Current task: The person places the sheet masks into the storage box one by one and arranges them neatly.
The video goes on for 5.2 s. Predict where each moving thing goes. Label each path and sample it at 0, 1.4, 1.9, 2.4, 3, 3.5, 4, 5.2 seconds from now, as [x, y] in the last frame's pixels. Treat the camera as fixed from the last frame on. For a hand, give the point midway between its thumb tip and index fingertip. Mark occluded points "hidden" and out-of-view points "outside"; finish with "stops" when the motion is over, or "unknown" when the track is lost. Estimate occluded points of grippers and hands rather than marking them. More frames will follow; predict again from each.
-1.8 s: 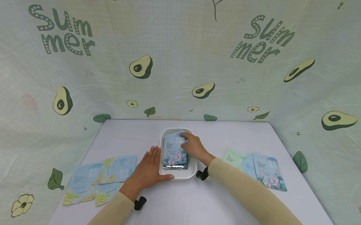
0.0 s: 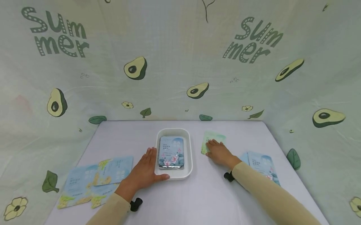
green sheet mask: [213, 144] [213, 144] [213, 142] [213, 141] [208, 136] [204, 135] [194, 137] [172, 146]
right hand: [209, 150] [217, 143] [216, 138] [218, 137] [217, 130] [213, 129] [203, 132] [179, 138]

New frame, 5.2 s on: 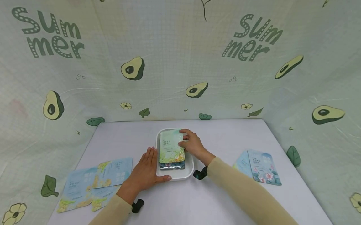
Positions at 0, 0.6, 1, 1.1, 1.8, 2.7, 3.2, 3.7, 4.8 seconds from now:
blue sheet mask with pink flowers: [264, 167] [264, 167] [264, 167] [264, 167] [264, 167] [264, 164] [246, 151] [232, 140] [210, 148]
right hand: [179, 138] [176, 141] [178, 141] [178, 141] [197, 137] [262, 166] [237, 148] [235, 143] [210, 145]

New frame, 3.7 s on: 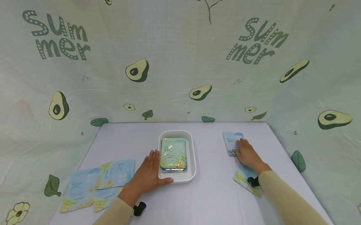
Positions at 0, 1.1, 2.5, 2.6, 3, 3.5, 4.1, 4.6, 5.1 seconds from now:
blue sheet mask with pink flowers: [235, 144] [213, 152] [210, 153] [210, 153] [209, 149] [208, 141] [202, 133] [186, 139] [175, 147]
right hand: [238, 146] [213, 148] [215, 148] [216, 147] [216, 143] [216, 136] [210, 127] [193, 133] [181, 140]

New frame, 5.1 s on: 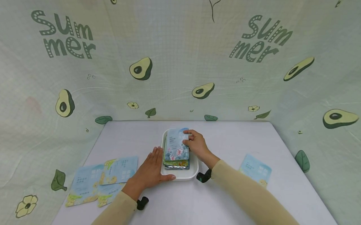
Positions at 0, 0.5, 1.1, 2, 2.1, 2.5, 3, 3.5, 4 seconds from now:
light blue and yellow sheet mask: [254, 172] [254, 172] [254, 172] [254, 172] [254, 172] [254, 172] [250, 167] [224, 151] [221, 149]
right hand: [184, 138] [180, 141] [181, 142] [197, 137] [204, 139] [242, 163] [245, 170] [218, 154] [217, 146]

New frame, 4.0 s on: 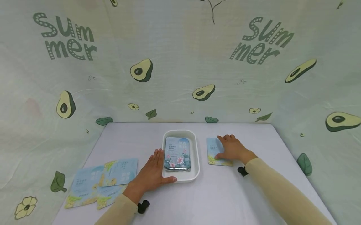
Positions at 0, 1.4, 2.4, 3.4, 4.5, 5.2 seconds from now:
light blue and yellow sheet mask: [220, 151] [221, 152] [216, 150] [211, 138] [180, 147] [177, 149]
right hand: [218, 148] [228, 152] [224, 145] [221, 132] [187, 141] [183, 143]

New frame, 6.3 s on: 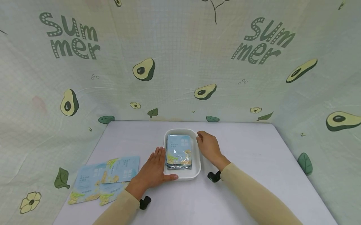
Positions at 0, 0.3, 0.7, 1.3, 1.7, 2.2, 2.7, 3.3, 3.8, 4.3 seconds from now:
light blue and yellow sheet mask: [179, 151] [179, 151] [181, 149] [185, 145] stops
light blue and yellow sheet mask: [121, 169] [121, 169] [121, 169] [121, 169] [121, 169] [122, 170] [138, 153] [142, 150] [149, 150] [151, 150]
white plastic storage box: [182, 154] [182, 154] [183, 152] [188, 148] stops
right hand: [198, 136] [198, 148] [199, 160] [200, 160] unknown

